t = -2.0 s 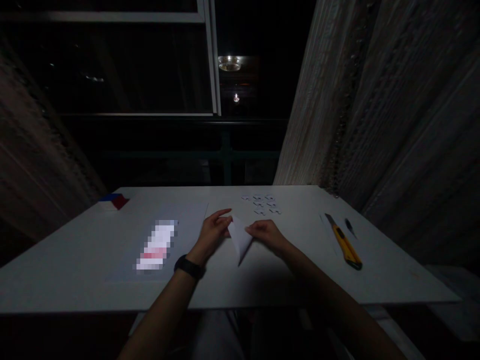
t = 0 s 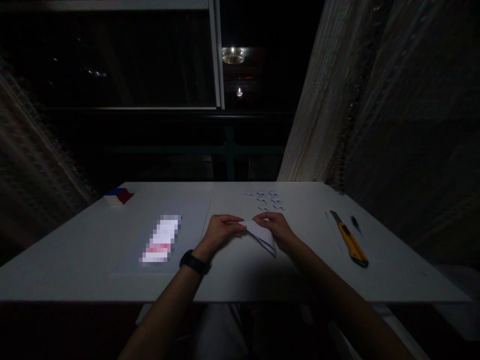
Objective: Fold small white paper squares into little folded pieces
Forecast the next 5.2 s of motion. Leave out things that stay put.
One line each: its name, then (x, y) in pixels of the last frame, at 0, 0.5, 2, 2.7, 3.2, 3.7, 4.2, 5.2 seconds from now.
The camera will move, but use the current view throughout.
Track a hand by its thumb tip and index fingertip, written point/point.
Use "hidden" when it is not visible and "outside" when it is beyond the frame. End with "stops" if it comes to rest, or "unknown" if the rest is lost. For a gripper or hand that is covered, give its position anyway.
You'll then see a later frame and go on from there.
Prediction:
folded white paper square: (262, 233) (262, 235) (262, 237) (255, 226) (256, 225) (255, 225) (252, 220) (248, 238)
left hand: (246, 228)/(243, 222) (247, 229)/(244, 224) (248, 227)/(245, 224) (240, 219)/(240, 218) (240, 219)/(238, 217) (239, 218)/(238, 217) (237, 218)/(235, 216) (243, 222)/(242, 233)
right hand: (256, 222)/(255, 220) (255, 223)/(255, 220) (253, 226)/(254, 225) (257, 216)/(262, 219) (259, 213)/(261, 217) (260, 212)/(261, 217) (256, 216)/(259, 225) (251, 231)/(258, 235)

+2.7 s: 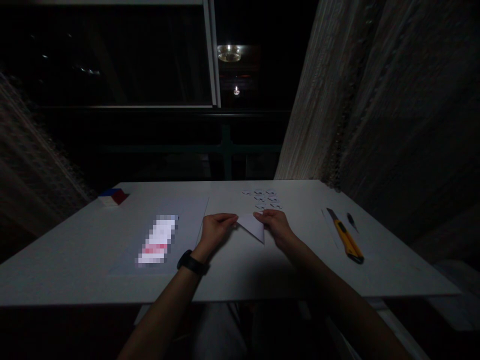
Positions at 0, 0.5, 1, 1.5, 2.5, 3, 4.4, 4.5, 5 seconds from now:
folded white paper square: (253, 225) (253, 223) (252, 224) (249, 219) (246, 237) (244, 248) (237, 241) (235, 239) (233, 237)
left hand: (237, 218)/(237, 217) (238, 217)/(236, 216) (236, 217)/(235, 216) (235, 217)/(233, 216) (240, 221)/(239, 232) (248, 228)/(240, 239) (241, 222)/(237, 232) (240, 221)/(235, 231) (238, 220)/(231, 230)
right hand: (255, 215)/(259, 218) (256, 212)/(258, 215) (257, 211)/(258, 215) (253, 215)/(256, 223) (248, 230)/(256, 233) (244, 239)/(253, 241) (244, 234)/(249, 243) stops

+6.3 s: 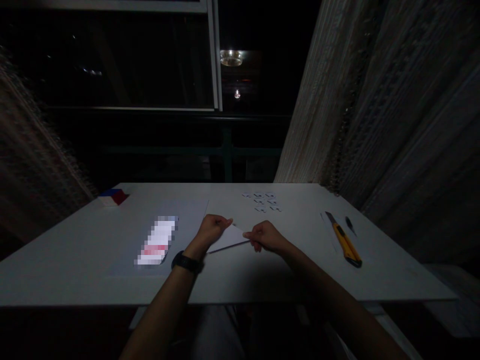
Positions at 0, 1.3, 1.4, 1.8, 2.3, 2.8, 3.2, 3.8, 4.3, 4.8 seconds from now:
folded white paper square: (229, 238) (239, 247) (239, 247) (232, 240) (232, 235) (241, 251) (244, 260) (249, 240) (233, 229) (242, 231)
left hand: (236, 221)/(227, 232) (246, 228)/(238, 239) (245, 228)/(237, 238) (236, 220)/(230, 231) (234, 216)/(228, 228) (246, 237)/(246, 238) (246, 241)/(244, 247) (244, 227)/(242, 238) (232, 216)/(226, 226) (242, 223)/(239, 233)
right hand: (243, 235)/(253, 244) (243, 236)/(247, 240) (243, 236)/(246, 240) (248, 240)/(248, 242) (259, 221)/(256, 225) (249, 244)/(254, 247) (250, 245)/(252, 246) (256, 229)/(258, 232) (263, 220)/(266, 226) (249, 222)/(251, 228)

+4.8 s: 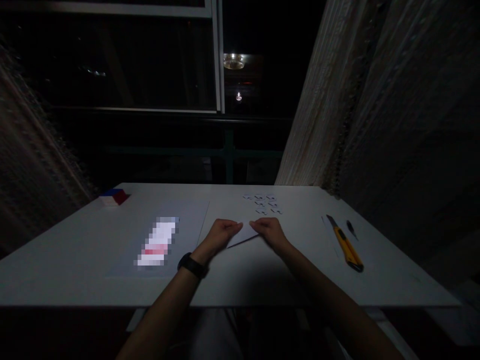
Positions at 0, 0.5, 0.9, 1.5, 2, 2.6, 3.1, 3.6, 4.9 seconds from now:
folded white paper square: (243, 233) (254, 236) (268, 225) (251, 230) (249, 228) (253, 228) (241, 234) (248, 239) (243, 221)
left hand: (244, 225)/(240, 236) (247, 236)/(245, 242) (241, 230)/(242, 234) (246, 229)/(245, 224) (246, 228)/(243, 214) (242, 225)/(242, 218) (237, 220)/(236, 216) (236, 216)/(229, 205) (235, 215)/(238, 220)
right hand: (250, 224)/(252, 231) (253, 224)/(254, 229) (269, 212)/(271, 214) (255, 218)/(251, 215) (255, 221)/(251, 216) (256, 223)/(256, 217) (256, 219)/(252, 230) (250, 234)/(249, 227) (244, 238)/(247, 220)

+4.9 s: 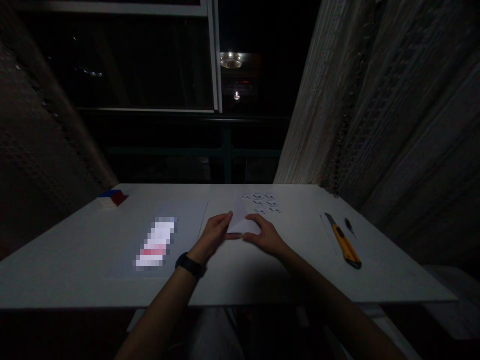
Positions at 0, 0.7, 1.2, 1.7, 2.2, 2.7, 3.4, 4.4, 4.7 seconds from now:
folded white paper square: (241, 220) (239, 216) (236, 227) (234, 231) (244, 223) (245, 228) (245, 236) (245, 239) (250, 217)
left hand: (234, 215)/(237, 219) (233, 216)/(235, 212) (231, 232)/(234, 208) (235, 222)/(233, 216) (235, 221)/(237, 219) (239, 230)/(238, 218) (239, 232)/(241, 223) (239, 231)/(238, 223) (229, 213)/(228, 213)
right hand: (243, 238)/(246, 220) (247, 232)/(246, 220) (245, 241)/(243, 222) (247, 242)/(242, 223) (255, 218)/(255, 225) (252, 225)/(250, 222) (252, 233)/(250, 225) (253, 232)/(248, 228) (262, 226)/(256, 214)

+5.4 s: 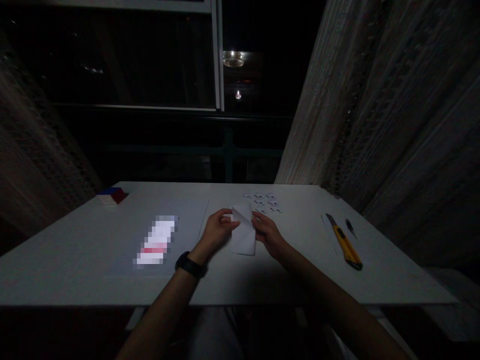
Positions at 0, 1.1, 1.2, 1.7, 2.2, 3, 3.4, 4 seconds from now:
folded white paper square: (243, 230) (249, 220) (248, 221) (250, 224) (251, 225) (251, 224) (253, 225) (261, 235)
left hand: (241, 223)/(235, 214) (243, 209)/(246, 200) (243, 210)/(247, 201) (246, 214)/(248, 202) (246, 215)/(246, 202) (243, 214)/(243, 201) (245, 215)/(245, 202) (248, 214)/(249, 210)
right hand: (253, 220)/(248, 214) (254, 200)/(254, 197) (254, 202)/(253, 197) (254, 204)/(252, 200) (253, 203)/(254, 197) (251, 205)/(253, 200) (250, 204)/(254, 200) (250, 215)/(250, 201)

